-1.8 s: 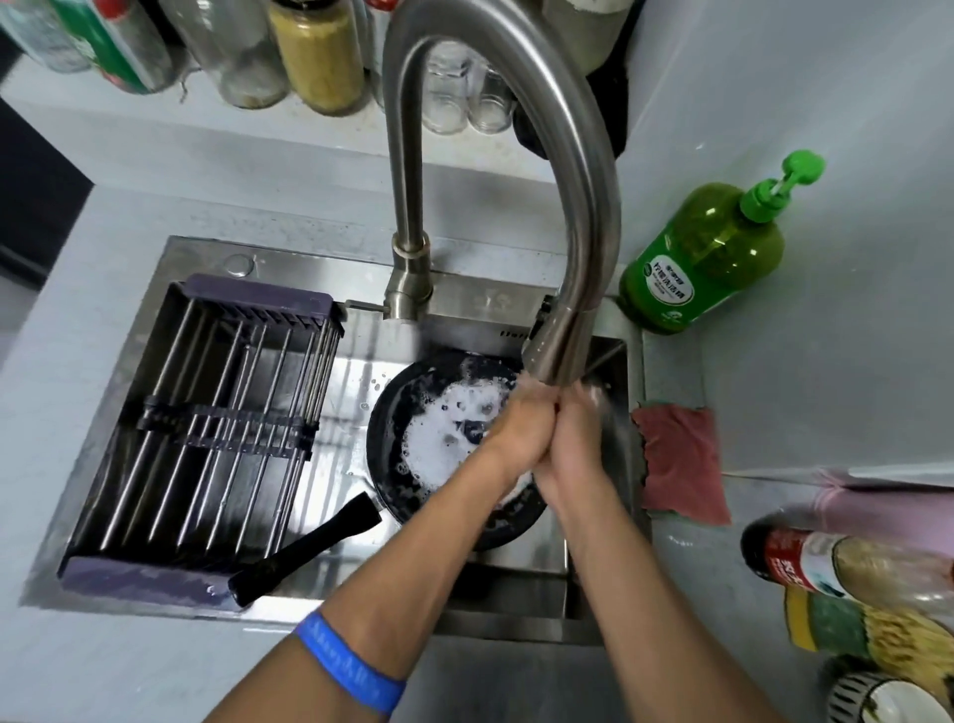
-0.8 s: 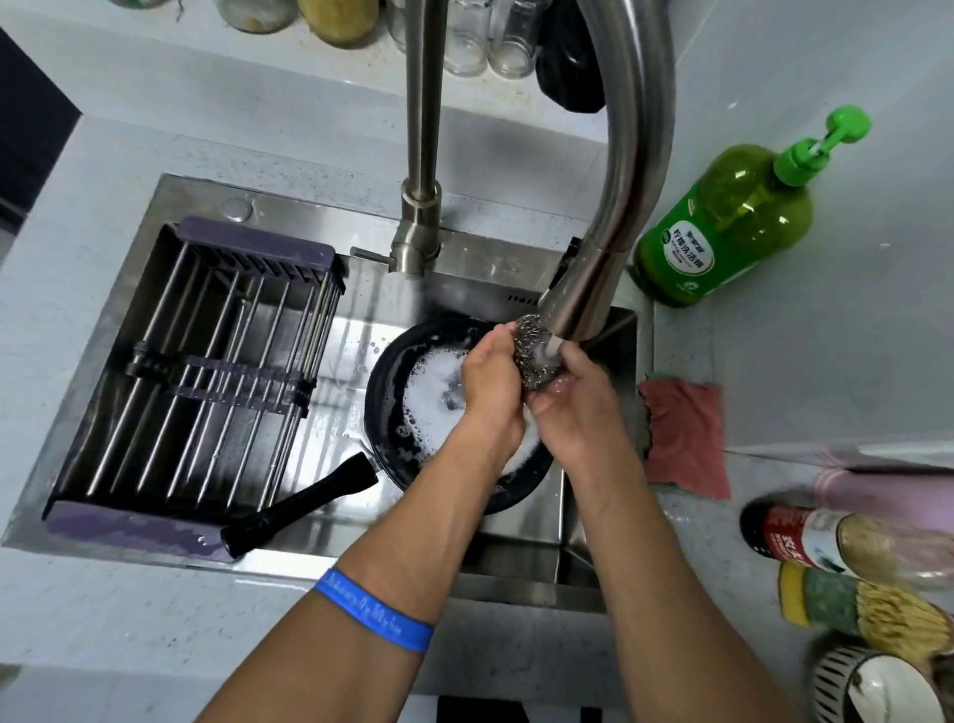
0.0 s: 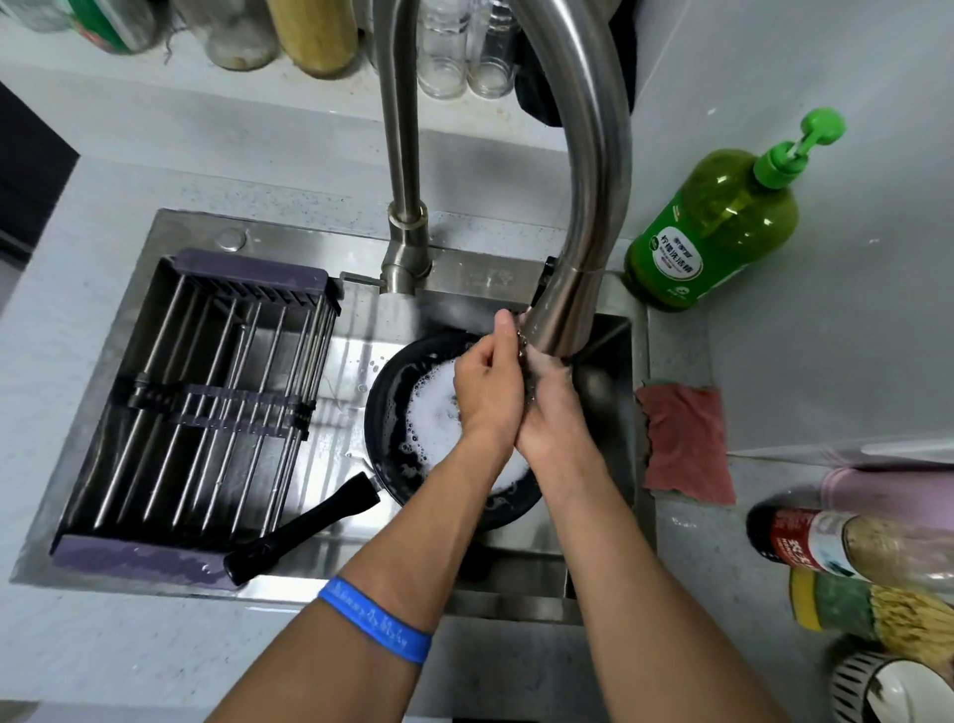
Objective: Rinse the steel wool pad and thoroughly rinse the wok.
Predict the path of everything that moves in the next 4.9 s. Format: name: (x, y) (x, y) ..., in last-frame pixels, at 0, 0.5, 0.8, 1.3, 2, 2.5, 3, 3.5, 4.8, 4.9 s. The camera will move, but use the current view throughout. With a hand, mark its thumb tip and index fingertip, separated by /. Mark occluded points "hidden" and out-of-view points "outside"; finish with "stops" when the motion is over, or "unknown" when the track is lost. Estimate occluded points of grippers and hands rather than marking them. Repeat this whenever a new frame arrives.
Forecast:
steel wool pad: (526, 365) (562, 381) (579, 388) (675, 337) (672, 342) stops
black wok: (450, 428) (450, 428) (450, 428) (450, 428) (466, 428) (465, 427) (460, 428) (464, 427) stops
steel pull-out faucet sprayer: (563, 310) (563, 310) (563, 310) (563, 310) (519, 352) (499, 426) (422, 428) (413, 413) (450, 328) (461, 326)
left hand: (505, 315)/(534, 355) (522, 329)/(551, 351) (535, 377)/(544, 379) (478, 371)/(511, 397) (326, 524)/(332, 509) (328, 523)/(333, 507) (325, 521)/(332, 502) stops
right hand: (515, 336)/(510, 329) (514, 331)/(517, 332) (579, 372)/(582, 355) (647, 332)/(645, 325) (498, 312)/(535, 344) (476, 401)/(519, 440) (403, 408)/(453, 443) (399, 391)/(447, 429) (431, 316)/(447, 337) (448, 317)/(463, 340)

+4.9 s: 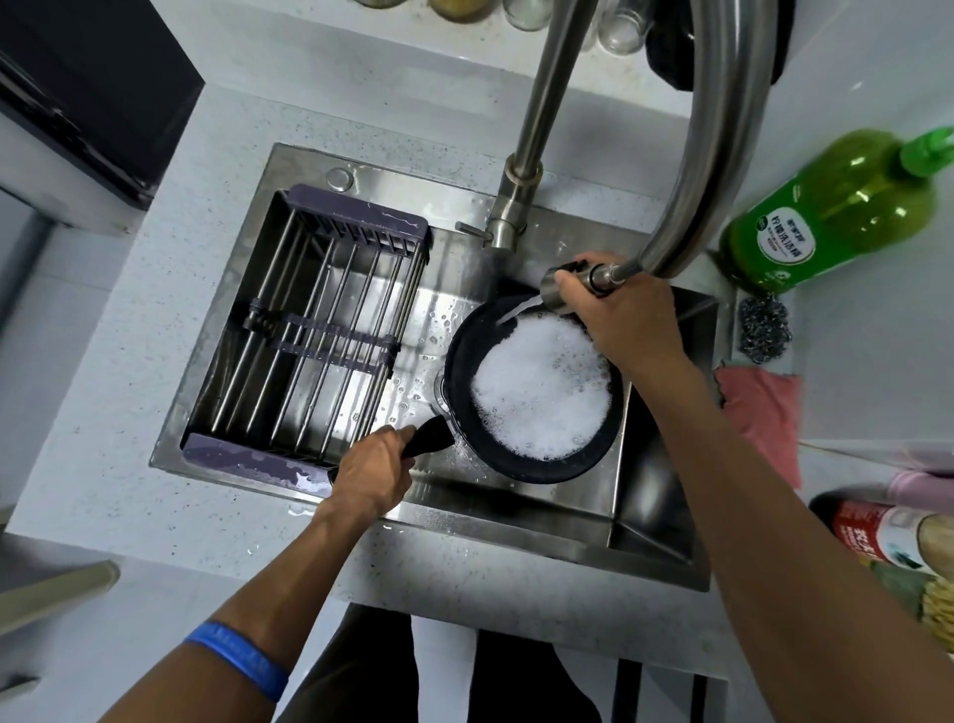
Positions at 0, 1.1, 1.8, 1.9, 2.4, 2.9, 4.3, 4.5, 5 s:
black wok: (534, 388) (533, 389) (548, 420) (549, 427) (599, 429) (521, 388) stops
steel pull-out faucet sprayer: (577, 285) (629, 386) (645, 348) (645, 349) (644, 340) (624, 285) (628, 296) (640, 310) (640, 310)
left hand: (411, 452)/(412, 434) (419, 455)/(412, 437) (455, 492)/(419, 484) (463, 498)/(423, 500) (470, 494)/(437, 484) (439, 455)/(414, 445) (434, 456)/(411, 440) (438, 455)/(412, 435) (447, 455)/(420, 436)
right hand: (566, 275)/(576, 299) (604, 365)/(641, 398) (616, 344)/(639, 359) (615, 345)/(639, 362) (613, 336)/(643, 363) (590, 290)/(598, 306) (595, 288)/(608, 308) (690, 308)/(661, 302) (488, 383)/(509, 358)

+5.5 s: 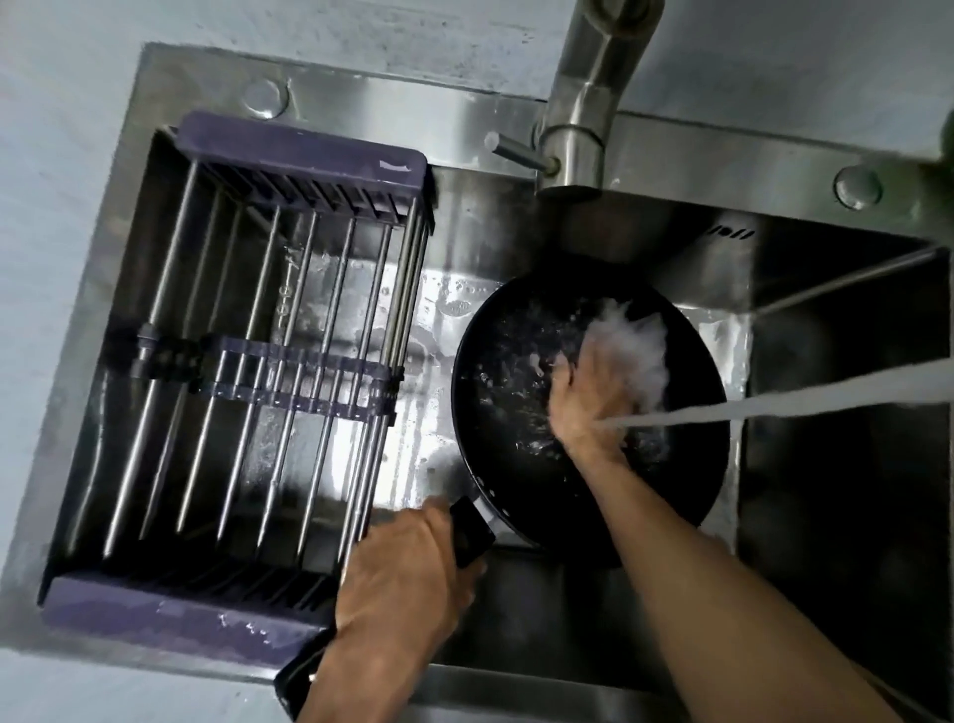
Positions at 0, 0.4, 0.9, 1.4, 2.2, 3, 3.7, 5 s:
black wok: (590, 413) (588, 408) (587, 410) (587, 409) (587, 405) (655, 450) (676, 424) (489, 441)
left hand: (496, 543)/(449, 509) (497, 540)/(452, 508) (494, 548)/(450, 515) (493, 547)/(449, 520) (472, 546)/(448, 511) (545, 638)/(486, 627) outside outside
right hand: (559, 350)/(590, 332) (513, 342)/(555, 303) (550, 388)/(577, 354) (498, 374)/(520, 328) (552, 395)/(576, 352) unknown

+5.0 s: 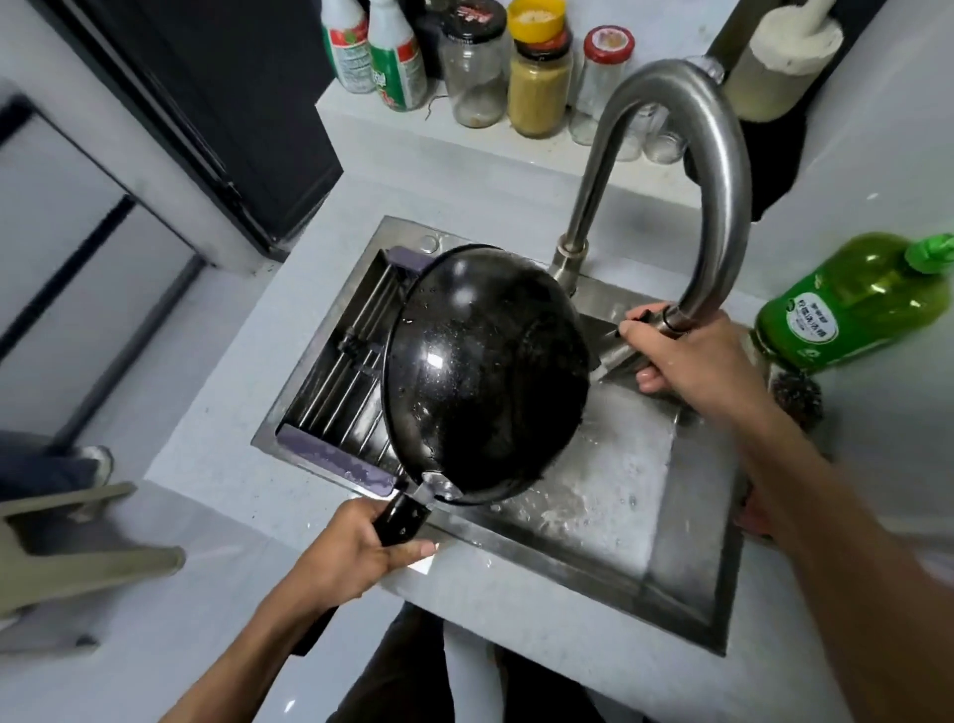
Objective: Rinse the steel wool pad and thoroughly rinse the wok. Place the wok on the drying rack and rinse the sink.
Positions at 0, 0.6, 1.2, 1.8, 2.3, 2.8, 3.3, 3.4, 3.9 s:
black wok: (486, 374) (306, 316) (261, 269) (272, 271) (339, 301) (336, 335) (353, 350) (354, 348) (337, 341)
steel pull-out faucet sprayer: (634, 344) (569, 341) (453, 277) (487, 292) (568, 326) (581, 344) (611, 346) (625, 349) (616, 343)
left hand: (435, 545)/(397, 549) (306, 479)/(260, 488) (267, 403)/(229, 413) (276, 410)/(241, 420) (320, 439)/(295, 444) (319, 457)/(300, 445) (322, 456)/(292, 436) (313, 448)/(280, 418) (452, 420)/(464, 398)
right hand: (622, 324)/(625, 323) (535, 316)/(535, 326) (400, 253)/(393, 255) (440, 278)/(432, 278) (522, 318)/(514, 303) (536, 339)/(540, 317) (576, 342)/(568, 338) (585, 343)/(581, 335) (577, 339)/(574, 325)

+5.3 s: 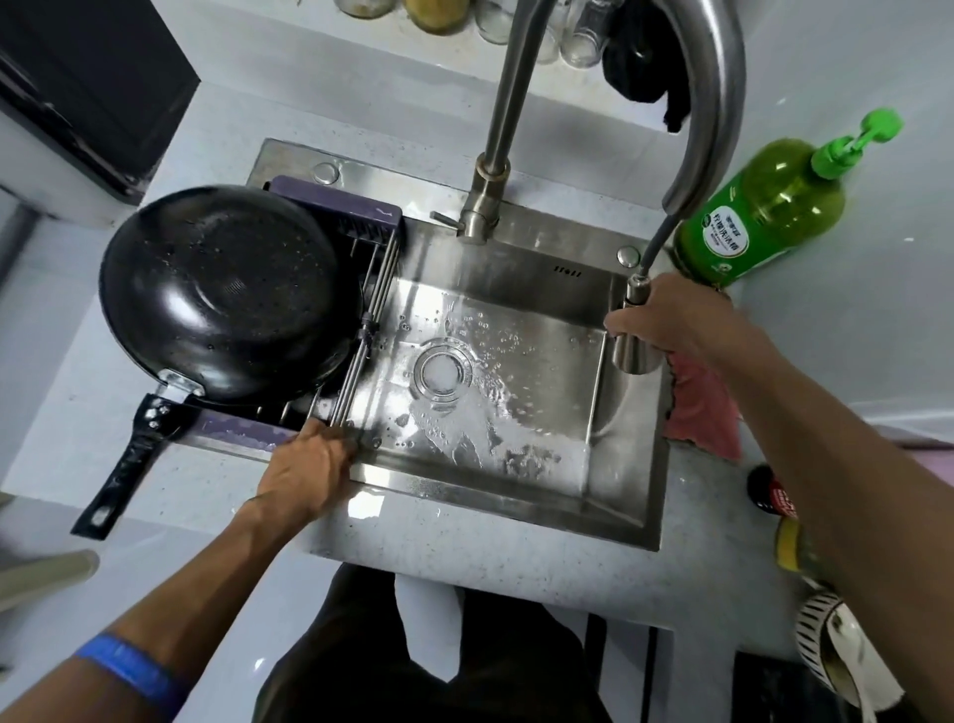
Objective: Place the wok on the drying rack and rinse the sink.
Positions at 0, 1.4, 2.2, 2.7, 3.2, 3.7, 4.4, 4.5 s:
steel pull-out faucet sprayer: (637, 331) (496, 317) (494, 314) (492, 312) (493, 313) (487, 310) (460, 254) (482, 257)
left hand: (357, 466)/(351, 458) (316, 452)/(344, 431) (314, 451)/(345, 437) (315, 450)/(340, 439) (315, 451)/(342, 439) (313, 452)/(340, 440) (311, 453)/(331, 440) (310, 452)/(332, 439)
right hand: (606, 323)/(633, 334) (482, 307)/(477, 309) (478, 306)/(478, 314) (476, 305)/(476, 317) (478, 304)/(479, 317) (472, 300)/(472, 306) (448, 254)/(455, 224) (462, 256)/(471, 227)

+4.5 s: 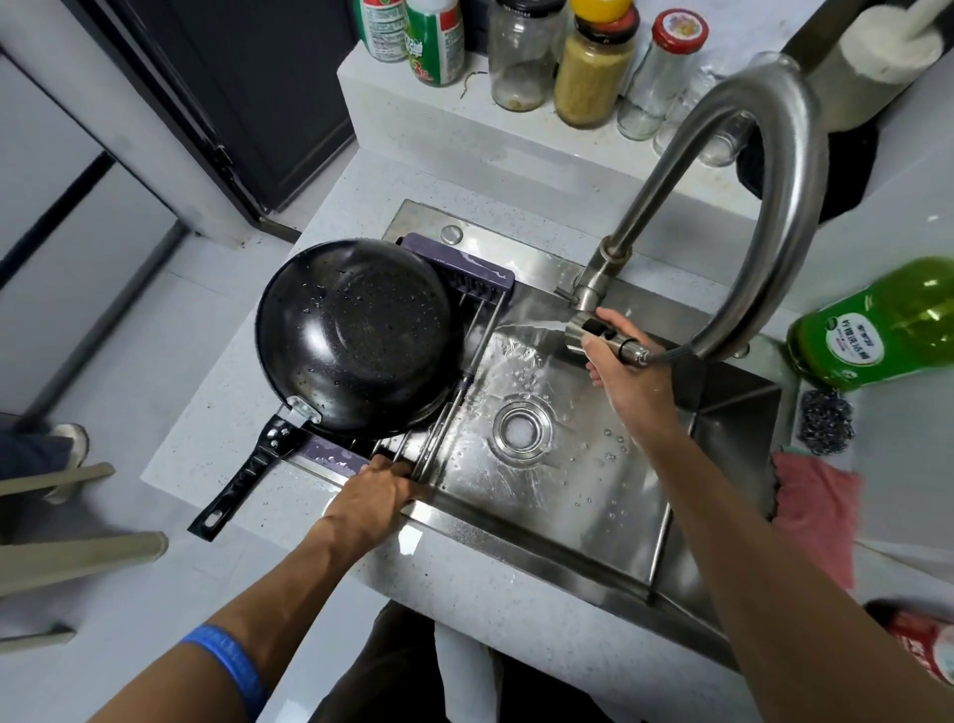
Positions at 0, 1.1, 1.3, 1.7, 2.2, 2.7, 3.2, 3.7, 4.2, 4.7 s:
steel pull-out faucet sprayer: (602, 338) (708, 419) (687, 433) (650, 434) (535, 407) (525, 377) (549, 327) (578, 340) (664, 352) (710, 391)
right hand: (584, 335)/(594, 308) (680, 407)/(707, 415) (660, 420)/(680, 441) (622, 419)/(641, 439) (523, 396)/(523, 418) (519, 371)/(516, 382) (537, 325)/(548, 297) (565, 341)/(572, 313) (639, 358)/(637, 360) (691, 391)/(712, 407)

